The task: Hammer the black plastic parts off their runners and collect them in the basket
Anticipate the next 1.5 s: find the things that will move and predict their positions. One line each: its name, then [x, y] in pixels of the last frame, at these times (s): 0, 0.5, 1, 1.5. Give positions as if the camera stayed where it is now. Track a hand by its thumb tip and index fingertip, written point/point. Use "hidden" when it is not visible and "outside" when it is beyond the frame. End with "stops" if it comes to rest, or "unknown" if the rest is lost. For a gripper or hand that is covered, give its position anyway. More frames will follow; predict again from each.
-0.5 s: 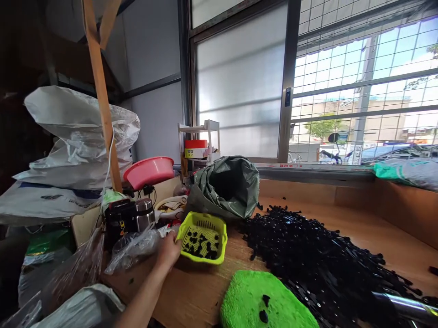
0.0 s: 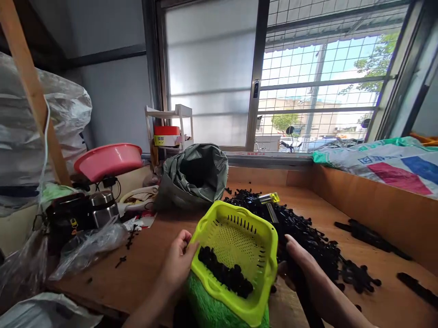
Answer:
hammer with yellow tip and black handle: [275, 221] [271, 191] [262, 188] [248, 193]
yellow plastic basket: [235, 258] [256, 239] [257, 241] [246, 241]
bunch of small black plastic parts: [226, 272] [259, 257] [260, 258] [245, 259]
left hand: [201, 239]/[192, 246] [228, 245]/[223, 249] [263, 298]/[237, 246] [260, 301]/[236, 246]
right hand: [286, 241]/[275, 245] [271, 219]/[273, 219] [274, 225]/[274, 221] [267, 232]/[265, 225]

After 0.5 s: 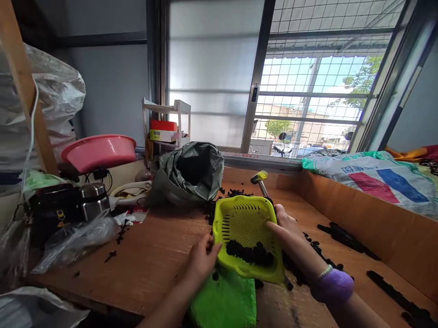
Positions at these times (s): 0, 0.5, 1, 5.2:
hammer with yellow tip and black handle: [265, 192] [257, 189] [243, 193] hidden
yellow plastic basket: [248, 237] [249, 238] [240, 237] [159, 219]
bunch of small black plastic parts: [250, 253] [251, 254] [238, 255] [224, 267]
left hand: [221, 242]/[216, 246] [251, 291]/[230, 243] [248, 294]/[228, 243] [206, 274]/[205, 277]
right hand: [263, 218]/[265, 218] [266, 223]/[266, 220] [259, 230]/[258, 223] unknown

